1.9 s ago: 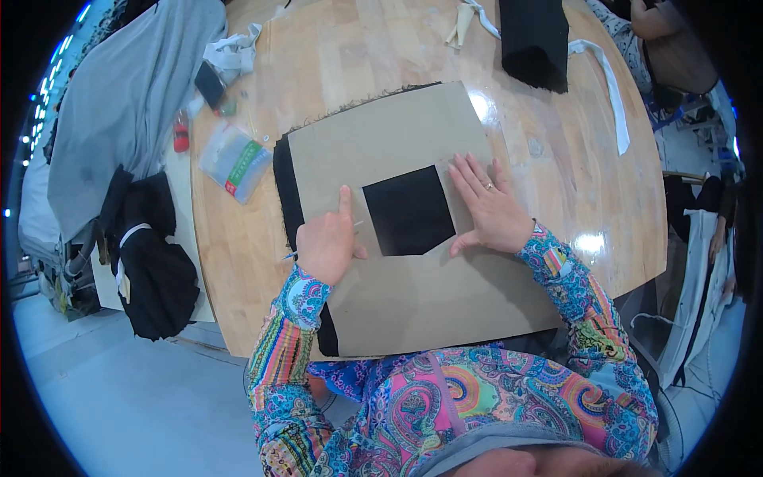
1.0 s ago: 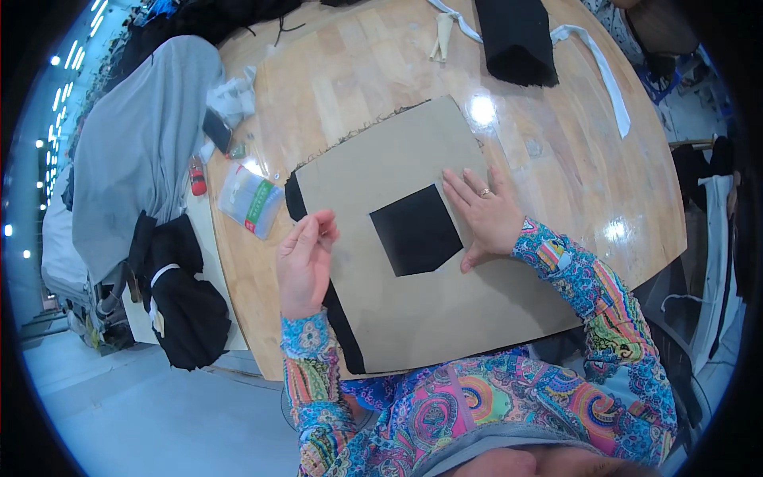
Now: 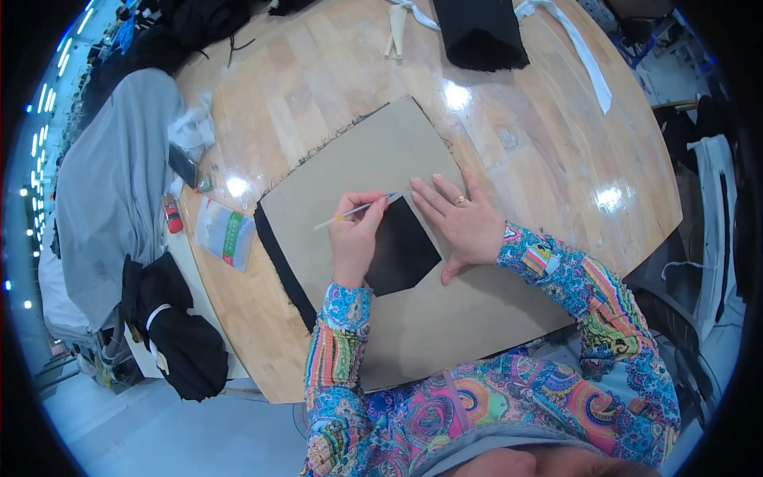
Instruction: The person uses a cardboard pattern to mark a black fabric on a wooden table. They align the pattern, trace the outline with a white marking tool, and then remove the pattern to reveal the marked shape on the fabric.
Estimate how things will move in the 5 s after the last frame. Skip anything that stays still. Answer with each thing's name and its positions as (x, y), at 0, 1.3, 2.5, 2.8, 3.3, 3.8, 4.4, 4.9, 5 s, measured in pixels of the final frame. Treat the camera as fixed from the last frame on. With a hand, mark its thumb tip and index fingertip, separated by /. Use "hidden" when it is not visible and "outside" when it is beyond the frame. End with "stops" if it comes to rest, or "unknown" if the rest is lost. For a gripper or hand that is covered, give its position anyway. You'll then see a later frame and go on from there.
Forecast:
thin marking pen with blue tip: (355, 211) (313, 254) (318, 256) (320, 255) (348, 293) (361, 310) (388, 306) (386, 307) (375, 308)
left hand: (380, 199)/(378, 195) (336, 236)/(334, 237) (333, 241)/(332, 243) (334, 242)/(332, 242) (361, 284)/(357, 281) (373, 302)/(371, 298) (403, 296)/(402, 293) (399, 297)/(397, 294) (386, 299)/(386, 296)

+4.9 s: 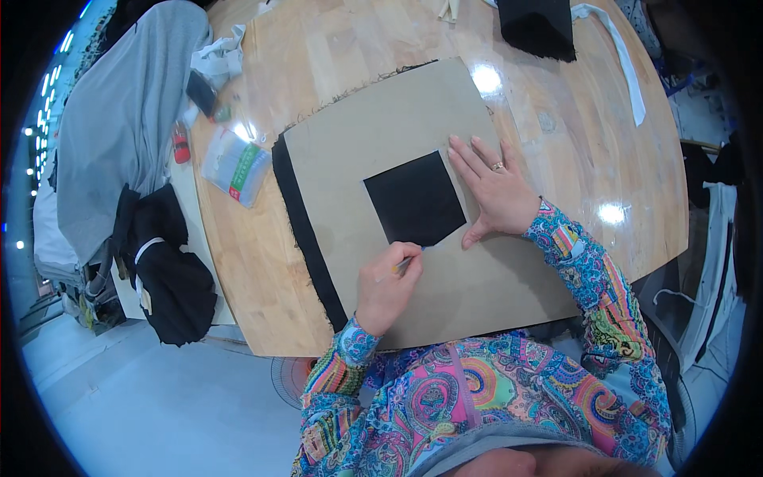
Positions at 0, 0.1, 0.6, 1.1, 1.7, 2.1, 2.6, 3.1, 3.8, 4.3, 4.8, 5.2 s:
thin marking pen with blue tip: (401, 265) (388, 265) (369, 269) (440, 253) (419, 267) (408, 274) (397, 206) (411, 174) (450, 248) (386, 248) (329, 259) (318, 257)
left hand: (415, 257)/(414, 253) (402, 257)/(402, 254) (394, 260)/(394, 254) (456, 241)/(457, 233) (435, 254)/(435, 248) (423, 260)/(424, 255) (422, 191)/(421, 187) (431, 161)/(427, 159) (461, 232)/(461, 226) (407, 230)/(402, 218) (340, 241)/(322, 230) (334, 241)/(325, 230)

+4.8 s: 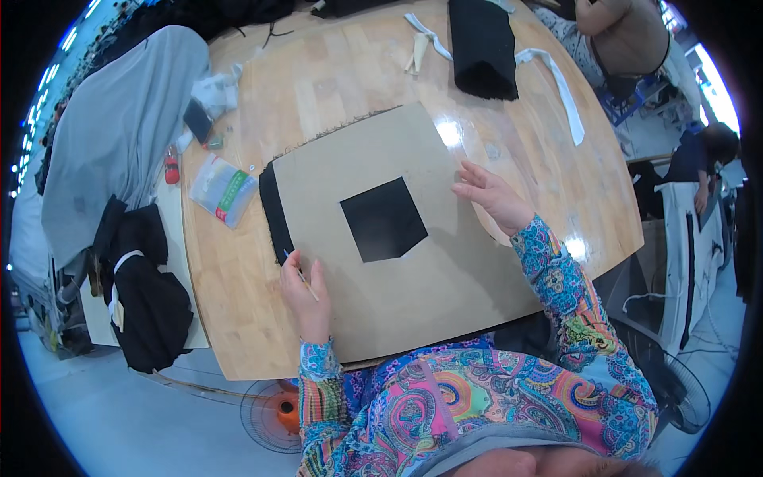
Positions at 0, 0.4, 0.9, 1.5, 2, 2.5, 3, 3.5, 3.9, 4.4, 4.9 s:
cardboard pattern with pocket cutout: (410, 267) (407, 280) (373, 306) (260, 297) (254, 292) (256, 289) (258, 292) (262, 293) (263, 302) stops
thin marking pen with blue tip: (304, 280) (294, 277) (238, 319) (194, 376) (192, 351) (278, 347) (280, 343) (286, 364) (476, 323) (451, 308) (410, 314)
rolled black fabric bundle: (483, 48) (483, 48) (483, 48) (483, 48) (483, 48) (480, 43) (446, 39) stops
black cut fabric panel: (384, 221) (384, 221) (384, 221) (384, 221) (384, 221) (384, 221) (384, 221) (384, 221) (416, 240) (424, 247) (444, 236)
left hand: (315, 263)/(298, 254) (310, 262)/(301, 254) (254, 305)/(241, 313) (189, 357)/(189, 362) (203, 350)/(192, 352) (285, 335)/(277, 337) (289, 335)/(284, 336) (290, 344)/(287, 338) (481, 331)/(482, 323) (470, 301)/(466, 305) (430, 310)/(423, 307)
right hand: (452, 188)/(461, 165) (489, 191)/(479, 169) (494, 191)/(483, 171) (492, 244)/(496, 227) (538, 154)/(543, 146) (466, 59)/(499, 50) (438, 71)/(453, 37) (510, 160)/(514, 154) (523, 277)/(532, 278) (499, 323)/(486, 347) (542, 208)/(538, 200)

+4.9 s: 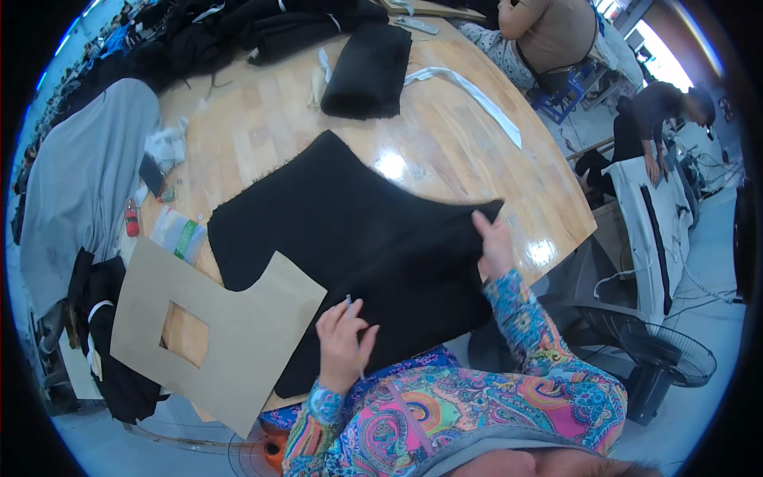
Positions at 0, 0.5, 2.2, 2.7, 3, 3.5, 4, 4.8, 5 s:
cardboard pattern with pocket cutout: (218, 337) (218, 337) (215, 339) (257, 337) (329, 304) (328, 305) (336, 299) (340, 302) (328, 305)
thin marking pen with blue tip: (355, 336) (338, 340) hidden hidden (255, 314) (262, 310) (282, 307) (298, 317) (297, 317)
black cut fabric panel: (370, 256) (496, 207) (395, 192) stops
left hand: (375, 330)/(366, 327) (350, 330)/(345, 330) (186, 391)/(183, 399) (199, 371)/(191, 378) (266, 301)/(255, 307) (272, 301)/(260, 300) (291, 297)/(280, 299) (304, 310)/(296, 308) (305, 308)/(296, 308)
right hand: (476, 214)/(472, 208) (565, 211)/(584, 205) (308, 271)/(303, 250) (468, 239)/(459, 210) (480, 201)/(481, 178) (270, 235)/(255, 211) (286, 223)/(275, 196) (243, 147)/(274, 172) (225, 157)/(247, 191)

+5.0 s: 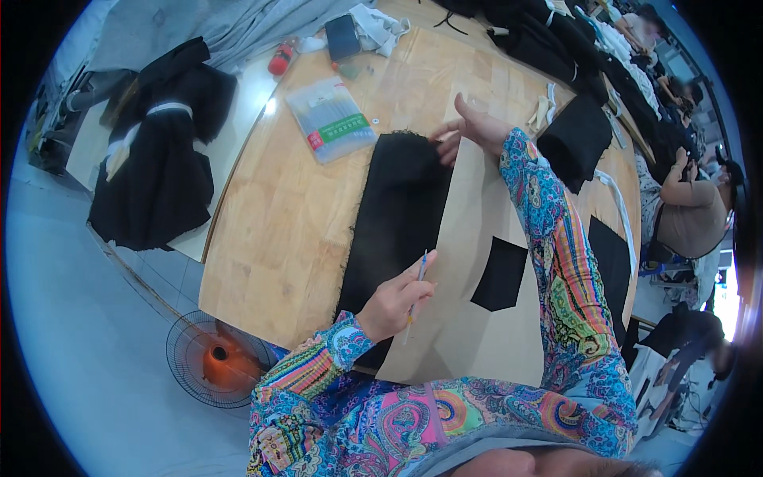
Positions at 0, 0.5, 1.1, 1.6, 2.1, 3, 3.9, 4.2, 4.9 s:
cardboard pattern with pocket cutout: (490, 320) (477, 306) (469, 299) stops
thin marking pen with blue tip: (416, 295) (384, 268) (374, 264) (371, 264) (354, 314) (338, 358) stops
left hand: (428, 291)/(427, 288) (396, 258)/(393, 257) (384, 255)/(383, 254) (382, 255)/(381, 254) (371, 308)/(364, 307) (353, 343)/(344, 349) stops
right hand: (453, 98)/(432, 139) (439, 146)/(435, 128) (417, 181)/(415, 153) (417, 182)/(414, 151) (414, 204)/(416, 149) (413, 198)/(418, 142) (415, 197)/(417, 141) unknown

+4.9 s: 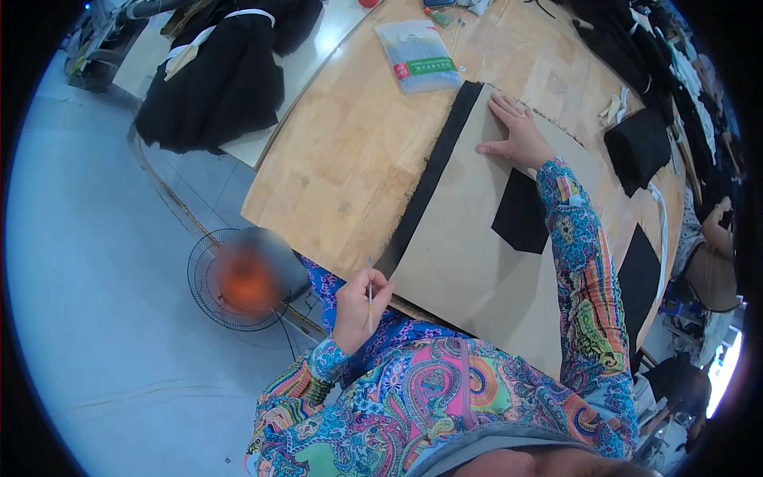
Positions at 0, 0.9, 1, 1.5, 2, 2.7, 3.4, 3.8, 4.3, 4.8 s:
thin marking pen with blue tip: (370, 296) (368, 291) (368, 291) (364, 292) (362, 291) (362, 288) (450, 207) (445, 203) (522, 179) (523, 179)
left hand: (390, 285)/(382, 285) (387, 284)/(378, 283) (387, 284)/(378, 284) (384, 284)/(376, 286) (381, 284)/(374, 285) (379, 280)/(371, 279) (455, 220)/(457, 202) (450, 218)/(451, 197) (541, 189)/(540, 185) (540, 193)/(535, 190)

